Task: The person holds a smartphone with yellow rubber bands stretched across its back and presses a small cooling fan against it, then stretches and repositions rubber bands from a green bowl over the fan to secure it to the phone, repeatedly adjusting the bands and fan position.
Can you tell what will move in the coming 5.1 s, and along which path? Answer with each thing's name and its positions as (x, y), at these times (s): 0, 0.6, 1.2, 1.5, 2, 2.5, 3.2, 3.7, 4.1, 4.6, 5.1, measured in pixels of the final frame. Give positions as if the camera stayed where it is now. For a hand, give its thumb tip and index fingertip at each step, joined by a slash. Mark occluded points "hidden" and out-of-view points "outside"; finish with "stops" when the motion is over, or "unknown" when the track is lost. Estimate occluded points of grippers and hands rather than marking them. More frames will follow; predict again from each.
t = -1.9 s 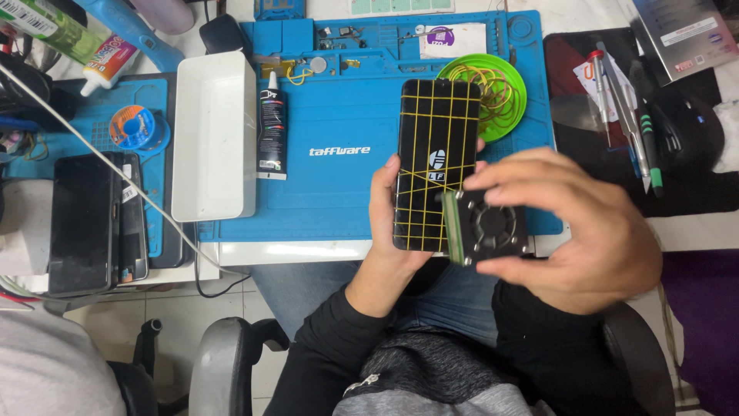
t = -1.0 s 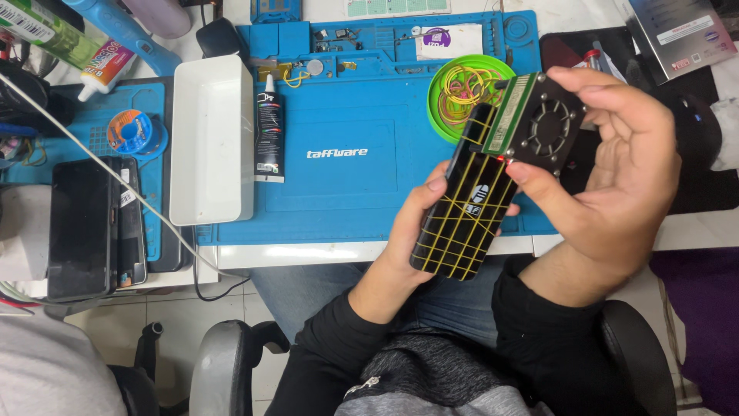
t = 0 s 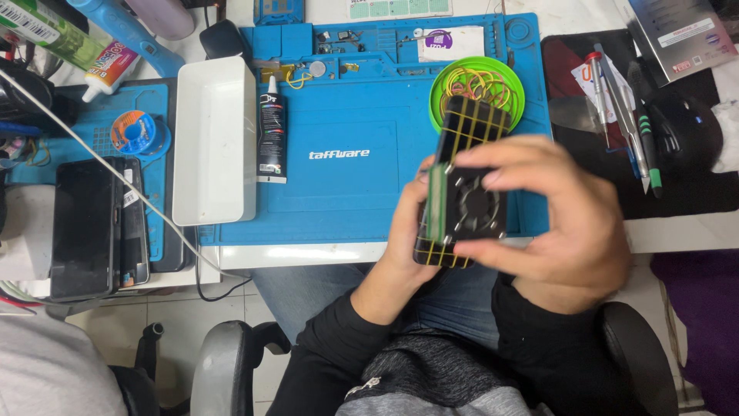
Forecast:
black smartphone wrapped in yellow rubber bands: (462, 181) (452, 187) (435, 171) (472, 192) (461, 189) (428, 170) (465, 191) (424, 169) (467, 192) (451, 185) (437, 173)
small black cooling fan module with green edge: (468, 205) (545, 120) (459, 249) (477, 197) (543, 120) (456, 242) (545, 108) (456, 243) (478, 175) (536, 133) (451, 234)
left hand: (427, 173)/(455, 157) (413, 170)/(475, 150) (396, 164)/(450, 141) (442, 185)/(467, 166) (424, 173)/(478, 152) (389, 163)/(443, 142) (431, 174)/(476, 152) (384, 158)/(439, 134) (440, 178)/(470, 174) (414, 171)/(461, 145) (399, 162)/(449, 139)
right hand: (459, 254)/(490, 179) (520, 159)/(594, 99) (466, 300)/(469, 225) (472, 251)/(507, 166) (521, 160)/(597, 99) (465, 293)/(470, 217) (516, 144)/(592, 90) (463, 291)/(459, 223) (469, 222)/(510, 153) (521, 171)/(583, 107) (459, 279)/(456, 214)

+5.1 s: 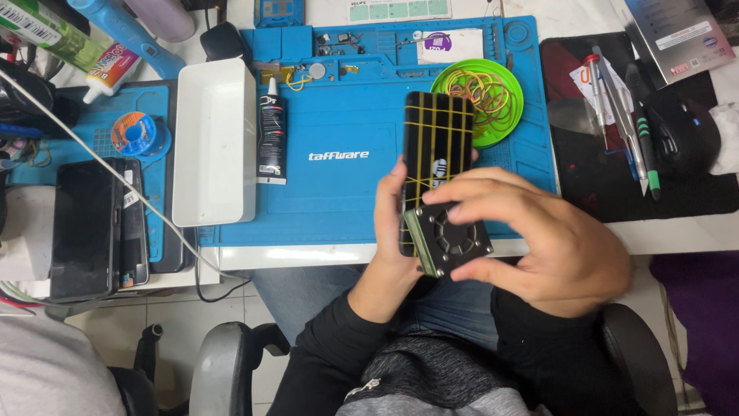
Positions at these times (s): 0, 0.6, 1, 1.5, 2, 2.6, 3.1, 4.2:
black smartphone wrapped in yellow rubber bands: (436, 174) (469, 197) (437, 177) (463, 188) (440, 181) (462, 187) (444, 182) (452, 189)
small black cooling fan module with green edge: (450, 236) (539, 115) (481, 192) (465, 184) (520, 143) (458, 192) (494, 158) (545, 108)
left hand: (399, 164)/(449, 142) (440, 184)/(483, 167) (396, 165)/(438, 142) (431, 180)/(463, 158) (401, 163)/(454, 147) (425, 175)/(461, 161) (407, 165)/(449, 146) (416, 170)/(475, 153)
right hand: (459, 280)/(455, 216) (511, 156)/(612, 90) (479, 238)/(498, 156) (458, 233)/(505, 150) (504, 182)/(570, 107) (457, 239)/(477, 164) (487, 203)/(531, 131) (515, 147)/(599, 92)

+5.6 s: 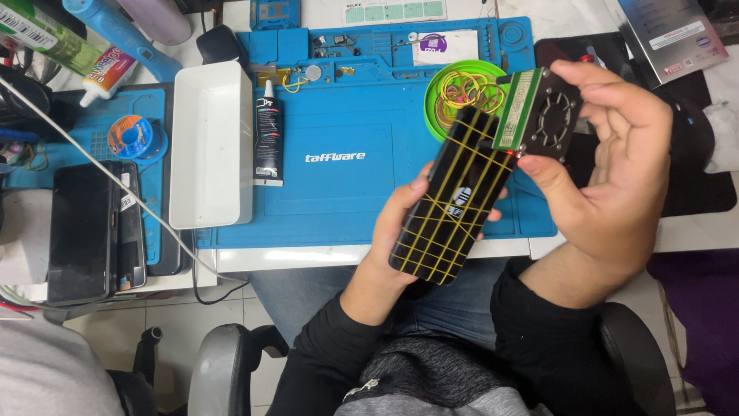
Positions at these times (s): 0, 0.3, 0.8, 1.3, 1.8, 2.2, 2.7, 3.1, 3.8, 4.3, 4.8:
black smartphone wrapped in yellow rubber bands: (454, 195) (420, 175) (455, 186) (444, 192) (413, 171) (455, 191) (418, 174) (410, 165) (405, 148) (421, 121) (431, 143)
small black cooling fan module with green edge: (539, 113) (492, 186) (464, 193) (523, 123) (458, 224) (476, 165) (503, 151) (453, 246) (409, 191) (432, 207) (519, 25)
left hand: (419, 177)/(469, 153) (380, 163)/(436, 144) (421, 176)/(452, 156) (410, 176)/(460, 151) (374, 157)/(432, 135) (427, 174)/(460, 160) (375, 159)/(436, 143) (363, 158)/(423, 126) (362, 138)/(405, 131) (378, 113)/(448, 91) (388, 138)/(440, 102)
right hand: (515, 158)/(588, 92) (494, 234)/(516, 158) (461, 242)/(488, 169) (505, 163)/(572, 100) (465, 268)/(474, 202) (472, 216)/(517, 144) (493, 196)/(544, 128) (463, 291)/(463, 227) (423, 254)/(382, 234) (449, 261)/(409, 251) (500, 91)/(476, 53)

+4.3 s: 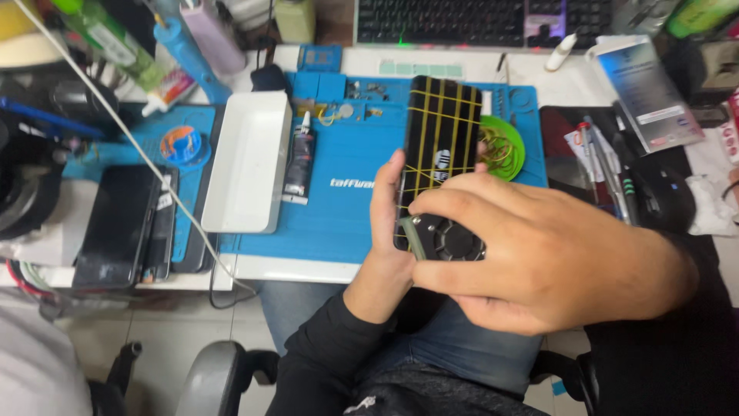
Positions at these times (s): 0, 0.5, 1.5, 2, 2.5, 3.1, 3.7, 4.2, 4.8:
black smartphone wrapped in yellow rubber bands: (438, 165) (445, 186) (445, 180) (438, 176) (425, 170) (413, 178) (426, 194) (414, 192) (410, 195)
small black cooling fan module with green edge: (446, 238) (531, 95) (442, 196) (523, 99) (444, 215) (420, 203) (415, 206) (408, 265) (459, 107)
left hand: (399, 154)/(464, 142) (407, 176)/(456, 151) (407, 168)/(444, 164) (403, 156)/(465, 146) (386, 161)/(423, 151) (374, 165)/(413, 159) (383, 186)/(417, 175) (376, 186)/(438, 165) (372, 184)/(424, 160)
right hand: (457, 291)/(423, 275) (512, 146)/(495, 113) (435, 244)/(421, 219) (502, 146)/(489, 110) (455, 266)/(430, 242) (424, 255)/(404, 225) (421, 241)/(394, 221) (412, 314)/(395, 284) (437, 155)/(432, 103)

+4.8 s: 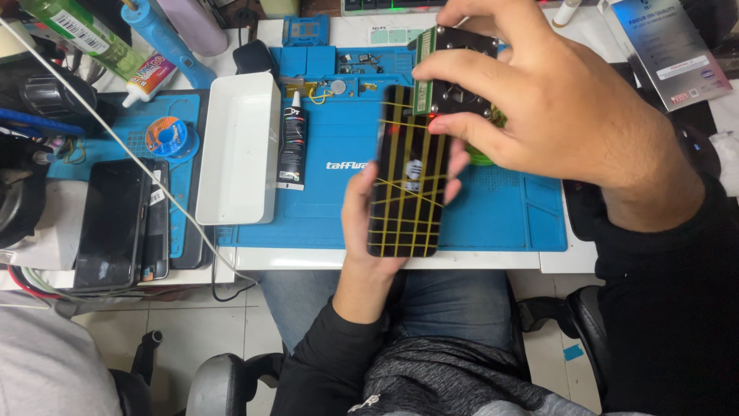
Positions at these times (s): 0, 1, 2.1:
black smartphone wrapped in yellow rubber bands: (410, 172) (421, 179) (394, 170)
small black cooling fan module with green edge: (457, 74) (414, 139) (432, 215)
left hand: (370, 163)/(423, 133) (387, 166)/(430, 151) (355, 163)/(411, 133)
right hand: (436, 128)/(427, 71) (403, 191)/(392, 149) (448, 269)/(418, 229)

